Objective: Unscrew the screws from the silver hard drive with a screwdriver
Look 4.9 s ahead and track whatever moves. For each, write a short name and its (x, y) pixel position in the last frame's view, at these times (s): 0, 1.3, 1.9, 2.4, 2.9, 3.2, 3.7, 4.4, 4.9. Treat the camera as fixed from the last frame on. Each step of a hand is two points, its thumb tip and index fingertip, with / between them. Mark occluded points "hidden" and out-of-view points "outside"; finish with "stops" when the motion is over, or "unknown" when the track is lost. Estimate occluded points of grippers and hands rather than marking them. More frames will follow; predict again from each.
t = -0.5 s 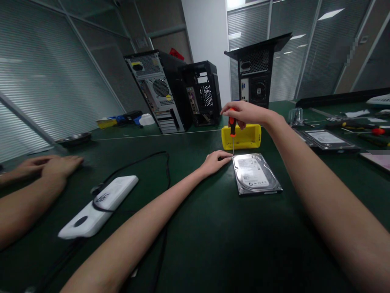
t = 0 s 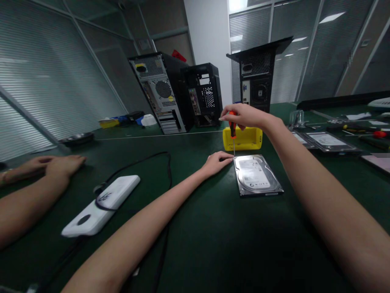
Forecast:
right hand: (221, 121)/(223, 122) (225, 120)/(227, 120) (225, 119)/(228, 118) (225, 115)/(227, 121) (221, 120)/(226, 122) (223, 113)/(226, 122) (220, 119)/(225, 122) (220, 116)/(219, 121) (223, 111)/(224, 122)

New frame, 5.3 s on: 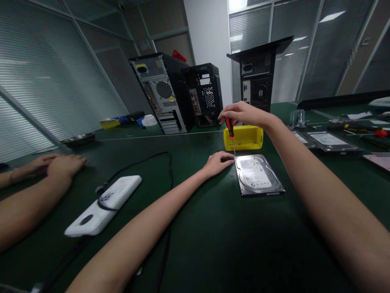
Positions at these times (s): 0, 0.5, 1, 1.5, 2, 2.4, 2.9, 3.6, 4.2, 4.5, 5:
right hand: (223, 116)/(219, 121) (221, 118)/(218, 119) (228, 112)/(220, 118) (220, 118)/(225, 121) (221, 115)/(226, 123) (225, 117)/(226, 123) (221, 120)/(224, 121) (228, 115)/(229, 123) (222, 119)/(231, 122) (224, 116)/(233, 122) (227, 114)/(228, 122)

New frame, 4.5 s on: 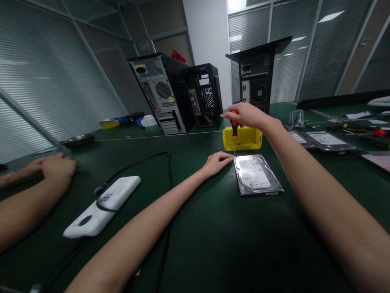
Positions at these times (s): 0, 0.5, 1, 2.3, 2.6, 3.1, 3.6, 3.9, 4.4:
right hand: (223, 116)/(232, 122) (226, 115)/(227, 122) (223, 118)/(221, 119) (224, 116)/(230, 122) (224, 117)/(225, 121) (227, 112)/(225, 122) (223, 117)/(221, 120) (222, 117)/(222, 120) (225, 111)/(225, 122)

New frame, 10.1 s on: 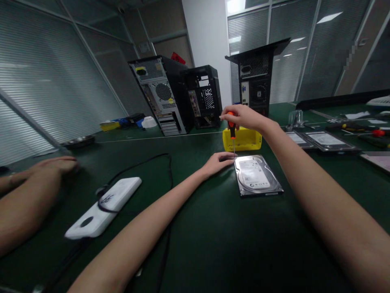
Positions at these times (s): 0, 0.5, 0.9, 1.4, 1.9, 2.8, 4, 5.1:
right hand: (221, 119)/(224, 122) (223, 114)/(224, 123) (218, 119)/(229, 124) (224, 112)/(229, 123) (222, 116)/(229, 123) (222, 116)/(228, 123) (221, 118)/(233, 123) (226, 116)/(231, 123)

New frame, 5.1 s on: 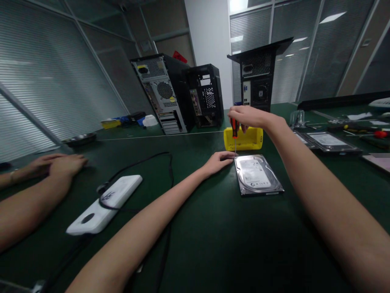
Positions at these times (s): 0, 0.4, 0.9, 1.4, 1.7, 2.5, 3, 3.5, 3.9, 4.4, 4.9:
red and black screwdriver: (235, 132) (236, 132) (235, 132) (234, 132) (233, 132) (233, 132) (233, 131) (236, 128) (247, 123) (240, 129) (237, 131)
right hand: (227, 115)/(232, 122) (229, 117)/(234, 122) (225, 120)/(228, 122) (229, 114)/(231, 122) (227, 116)/(231, 123) (222, 121)/(231, 122) (224, 118)/(232, 121) (232, 118)/(235, 118) (239, 118)/(239, 116) (240, 126)/(237, 126) (239, 127)/(235, 126)

